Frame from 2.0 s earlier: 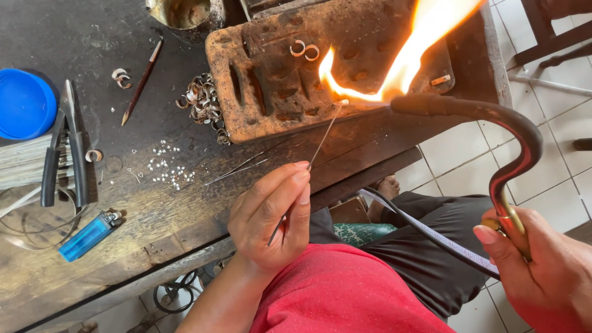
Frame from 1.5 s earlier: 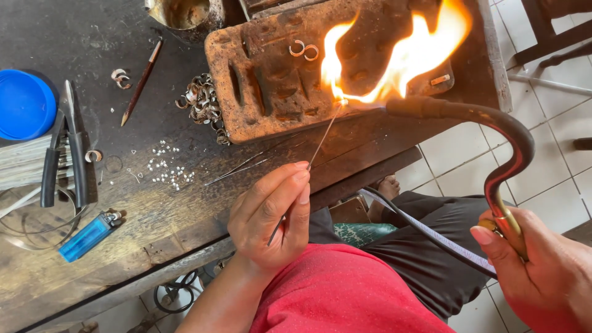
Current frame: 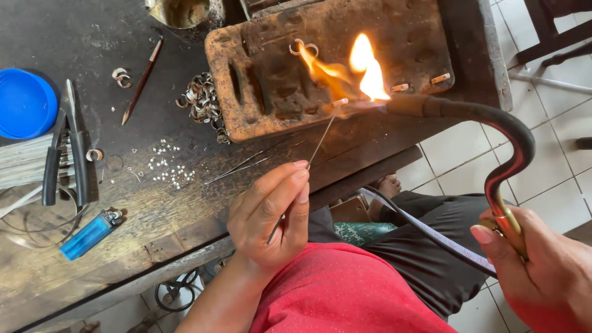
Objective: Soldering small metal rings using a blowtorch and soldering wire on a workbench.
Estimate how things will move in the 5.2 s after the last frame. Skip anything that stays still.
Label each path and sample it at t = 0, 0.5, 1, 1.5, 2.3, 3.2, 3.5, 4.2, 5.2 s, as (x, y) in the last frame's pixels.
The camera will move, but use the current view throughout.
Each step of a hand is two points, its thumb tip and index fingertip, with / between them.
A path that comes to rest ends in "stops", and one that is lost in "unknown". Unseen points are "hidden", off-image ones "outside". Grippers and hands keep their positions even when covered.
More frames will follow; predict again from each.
curved-neck blowtorch with brass handle: (524, 143) (525, 144) (530, 144) (581, 167) (574, 154) (582, 113) (562, 114) (578, 108) (574, 124)
thin metal soldering wire: (317, 148) (317, 149) (317, 149) (318, 150) (321, 146) (282, 120) (317, 153) (337, 151) (337, 149)
small open metal ring: (340, 102) (340, 102) (340, 102) (340, 102) (341, 99) (313, 62) (304, 50) stops
left hand: (304, 187)/(305, 176) (304, 186)/(305, 176) (301, 184)/(305, 176) (303, 189)/(303, 180) (313, 180)/(314, 171) (267, 147)/(273, 133) (301, 187)/(306, 172) (323, 188)/(324, 179) (324, 188)/(325, 176)
right hand: (485, 230)/(490, 231) (485, 230)/(490, 230) (488, 231)/(492, 226) (515, 217)/(509, 217) (496, 215)/(494, 222) (502, 218)/(500, 223) (524, 221)/(525, 231) (540, 215)/(539, 222) (519, 224)/(518, 224)

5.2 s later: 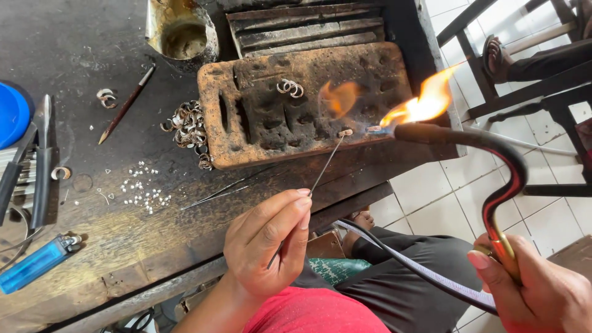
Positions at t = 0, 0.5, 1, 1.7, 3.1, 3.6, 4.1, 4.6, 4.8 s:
curved-neck blowtorch with brass handle: (518, 168) (524, 170) (523, 174) (515, 174) (497, 183) (530, 176) (492, 181) (513, 180) (497, 185)
right hand: (481, 257)/(481, 257) (482, 257)/(479, 262) (480, 262)/(478, 269) (466, 258)/(465, 256) (455, 267)/(455, 264) (468, 263)/(464, 267) (455, 267)/(455, 263) (463, 268)/(463, 266) (458, 270)/(461, 271)

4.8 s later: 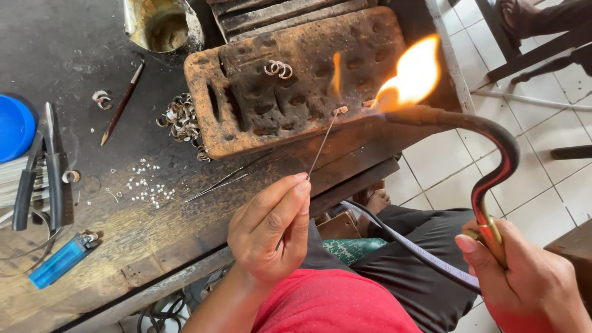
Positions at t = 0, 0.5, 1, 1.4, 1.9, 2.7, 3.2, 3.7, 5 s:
curved-neck blowtorch with brass handle: (510, 152) (503, 147) (502, 141) (484, 146) (482, 148) (483, 147) (502, 147) (505, 150) (500, 154)
right hand: (470, 244)/(474, 245) (477, 248)/(489, 260) (482, 243)/(501, 257) (471, 245)/(494, 262) (470, 244)/(492, 258) (468, 244)/(492, 258) (475, 243)/(482, 246) (473, 246)/(478, 249) (471, 245)/(474, 246)

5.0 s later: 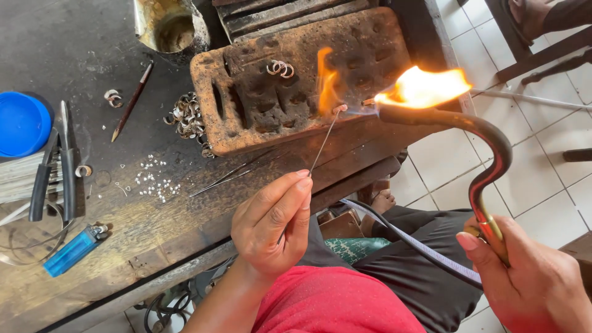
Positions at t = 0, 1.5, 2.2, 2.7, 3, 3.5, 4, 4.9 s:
curved-neck blowtorch with brass handle: (502, 152) (501, 147) (504, 149) (530, 140) (504, 146) stops
right hand: (471, 242)/(475, 243) (469, 239)/(471, 239) (469, 238)/(469, 233) (477, 231)/(477, 231) (467, 237)/(470, 235) stops

